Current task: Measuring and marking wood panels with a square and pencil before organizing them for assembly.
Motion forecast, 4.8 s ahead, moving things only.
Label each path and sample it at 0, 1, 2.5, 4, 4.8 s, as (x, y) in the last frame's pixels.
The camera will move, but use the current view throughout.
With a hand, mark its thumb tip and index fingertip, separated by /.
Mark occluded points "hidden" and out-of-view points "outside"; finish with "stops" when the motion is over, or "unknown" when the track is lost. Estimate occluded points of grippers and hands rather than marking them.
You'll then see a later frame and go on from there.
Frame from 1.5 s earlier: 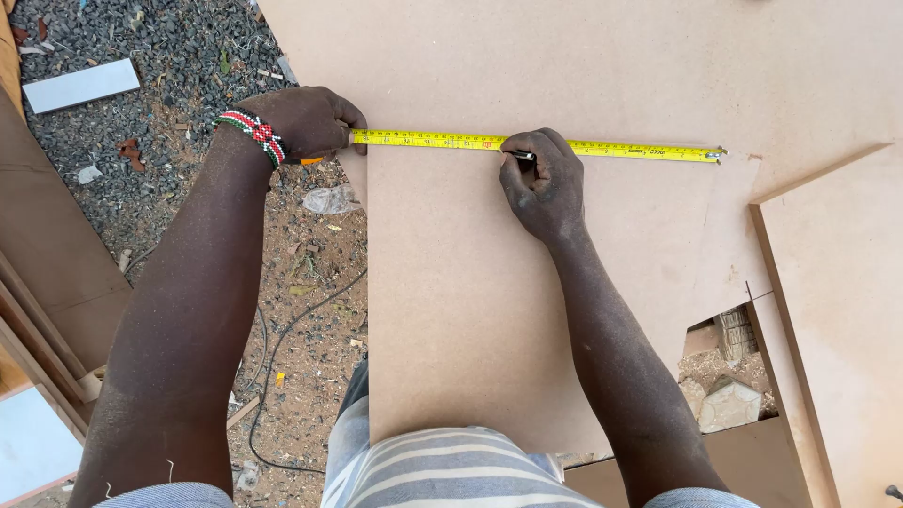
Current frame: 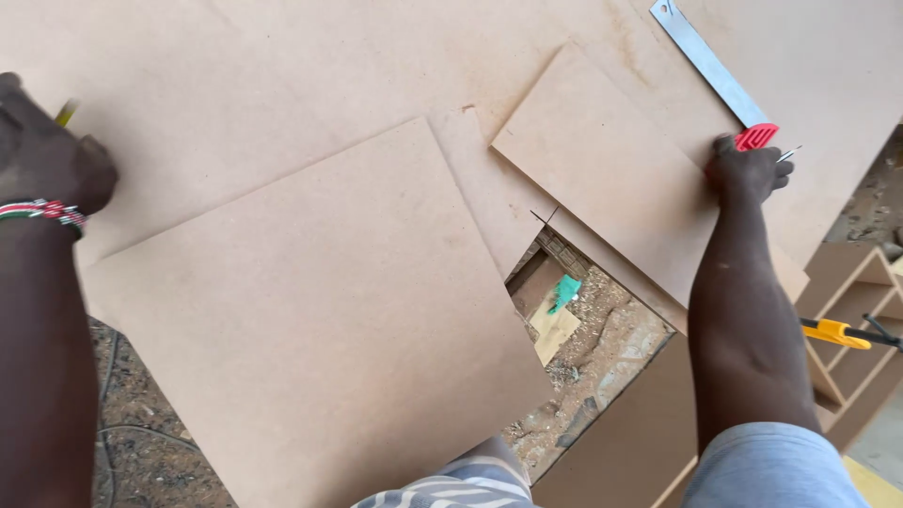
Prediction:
red-handled try square: (722, 82) (167, 333) (243, 247) (252, 246) (254, 248)
short pencil: (787, 155) (297, 346) (244, 222) (235, 215) (269, 285)
right hand: (730, 136)/(766, 155) (249, 493)/(239, 354) (245, 231)/(252, 221) (230, 218)/(241, 209) (259, 278)/(272, 270)

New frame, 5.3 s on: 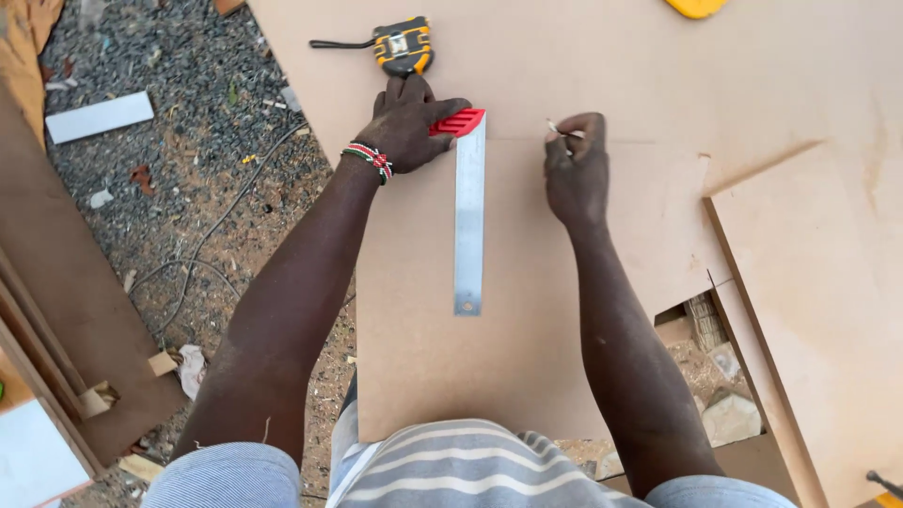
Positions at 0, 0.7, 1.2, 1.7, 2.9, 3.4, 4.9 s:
red-handled try square: (470, 181) (539, 184) (537, 184) (539, 184) (435, 187) (469, 169) (495, 157)
short pencil: (560, 133) (580, 171) (574, 166) (570, 231) (546, 195) (538, 212) (538, 170)
left hand: (458, 140)/(469, 104) (523, 143)/(537, 109) (520, 142)/(536, 108) (521, 144)/(537, 109) (401, 196)/(374, 168) (436, 151)/(436, 103) (467, 130)/(495, 94)
right hand: (556, 140)/(562, 137) (579, 174)/(583, 168) (568, 161)/(576, 156) (567, 223)/(572, 220) (519, 243)/(522, 203) (496, 251)/(517, 231) (533, 171)/(542, 165)

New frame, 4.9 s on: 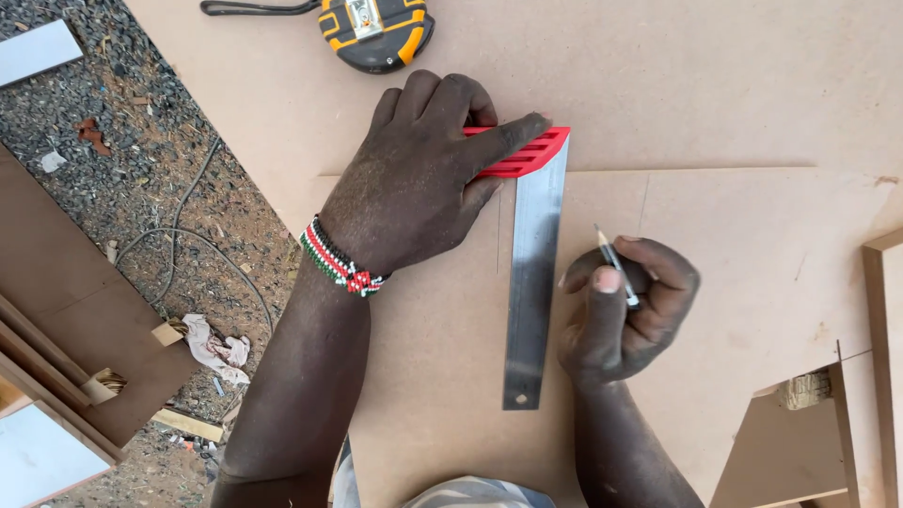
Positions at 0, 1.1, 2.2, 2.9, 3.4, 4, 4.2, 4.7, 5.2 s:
red-handled try square: (538, 226) (521, 208) (521, 204) (558, 224) (670, 225) (670, 219) (671, 214) stops
short pencil: (615, 265) (512, 238) (506, 229) (679, 262) (729, 287) (696, 268) (668, 255) (657, 239) (655, 234)
left hand: (489, 171)/(542, 116) (470, 168)/(524, 112) (469, 169)/(523, 114) (503, 172)/(567, 116) (627, 166)/(703, 115) stops
right hand: (608, 272)/(621, 251) (514, 251)/(505, 237) (513, 250)/(503, 242) (676, 270)/(664, 257) (737, 292)/(707, 271) (694, 271)/(672, 250) (664, 262)/(658, 243) (654, 253)/(650, 233) (651, 252)/(648, 232)

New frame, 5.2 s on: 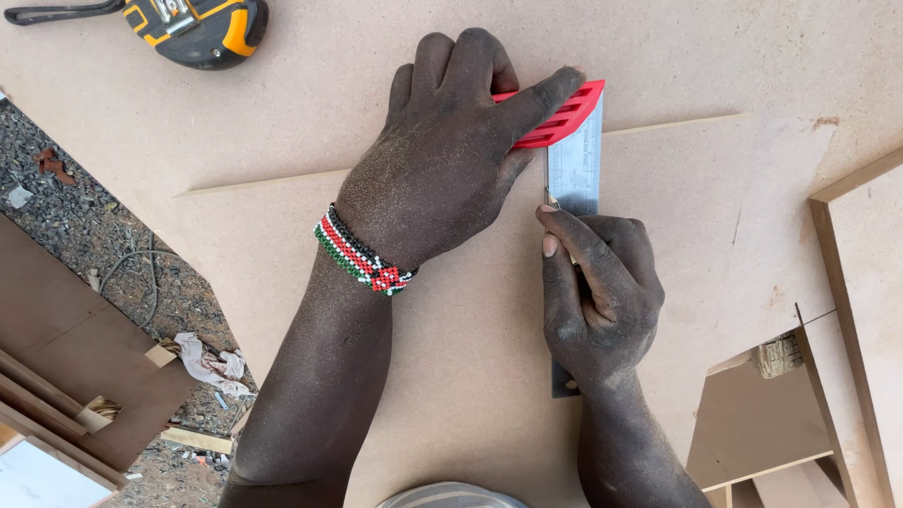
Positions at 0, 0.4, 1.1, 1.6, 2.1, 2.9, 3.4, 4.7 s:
red-handled try square: (574, 183) (575, 184) (527, 208) (503, 197) (515, 213) (510, 211) (506, 212) (501, 214)
short pencil: (556, 214) (556, 214) (693, 202) (680, 207) (672, 213) (610, 227) (594, 216) (603, 194)
left hand: (524, 143)/(578, 71) (521, 142)/(576, 70) (518, 123)/(607, 109) (529, 121)/(604, 116) (550, 130)/(598, 124) (538, 128)/(592, 126) (535, 127)/(586, 128) (543, 133)/(582, 126)
right hand: (556, 235)/(547, 213) (558, 233)/(549, 213) (681, 222)/(674, 192) (679, 229)/(681, 176) (671, 230)/(667, 184) (599, 226)/(601, 221) (596, 223)/(589, 206) (608, 197)/(593, 182)

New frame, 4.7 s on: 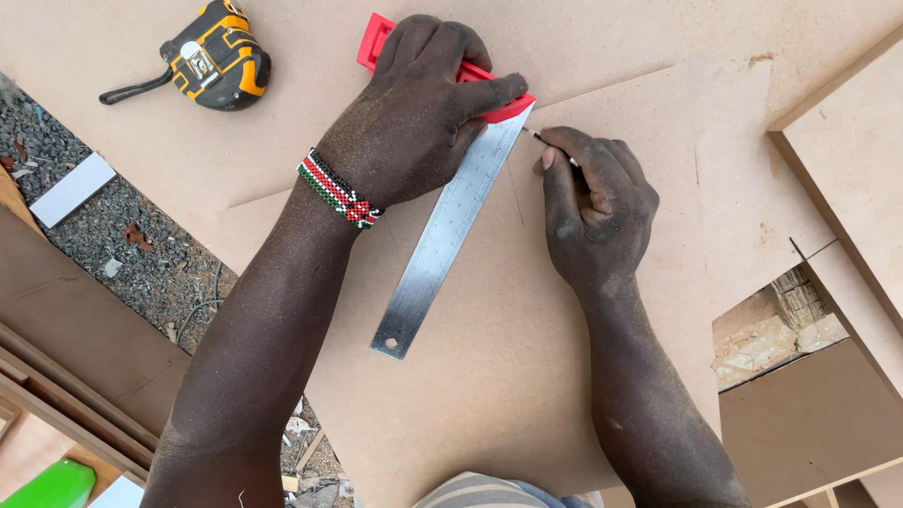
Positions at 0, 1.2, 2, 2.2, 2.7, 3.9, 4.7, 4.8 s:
red-handled try square: (470, 181) (470, 184) (463, 189) (434, 207) (292, 253) (387, 202) (367, 188) (364, 188)
short pencil: (552, 147) (550, 134) (559, 136) (574, 136) (374, 251) (435, 180) (405, 197) (409, 200)
left hand: (493, 106)/(520, 92) (473, 106)/(525, 90) (483, 112)/(509, 92) (420, 156)/(443, 103) (287, 188)/(224, 150) (322, 155)/(327, 134) (310, 148)/(306, 145) (313, 152)/(307, 148)
right hand: (556, 148)/(541, 139) (559, 147)/(551, 130) (567, 147)/(557, 121) (580, 154)/(563, 127) (395, 331)/(371, 259) (432, 245)/(425, 201) (389, 198)/(394, 191) (394, 197)/(393, 194)

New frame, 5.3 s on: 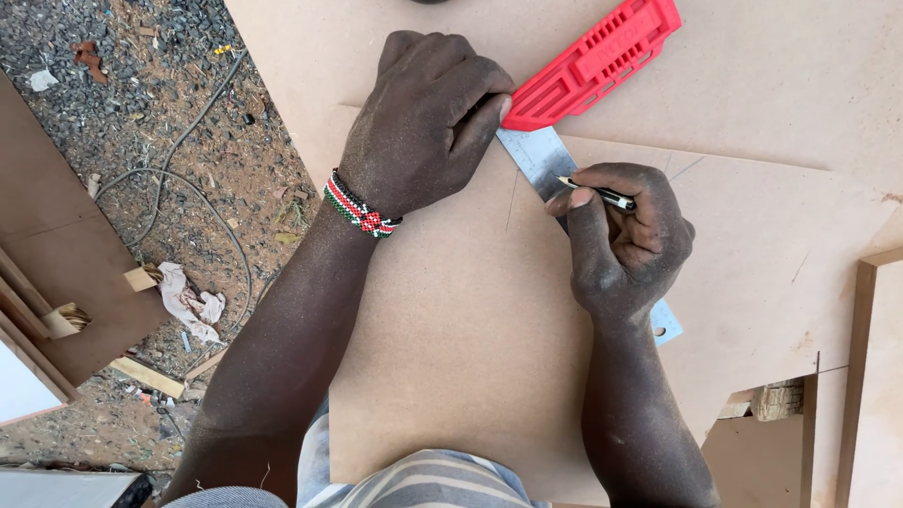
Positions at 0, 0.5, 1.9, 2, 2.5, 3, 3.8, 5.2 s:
red-handled try square: (543, 161) (543, 155) (537, 153) (538, 152) (538, 151) (538, 150) (535, 146) (536, 137)
short pencil: (598, 193) (573, 196) (550, 190) (550, 191) (555, 188) (553, 188) (535, 177) (521, 162)
right hand: (585, 185)/(581, 181) (561, 191)/(560, 183) (546, 185)/(536, 179) (545, 186)/(536, 180) (545, 185)/(539, 179) (544, 186)/(536, 179) (530, 177)/(524, 163) (523, 167)/(510, 149)

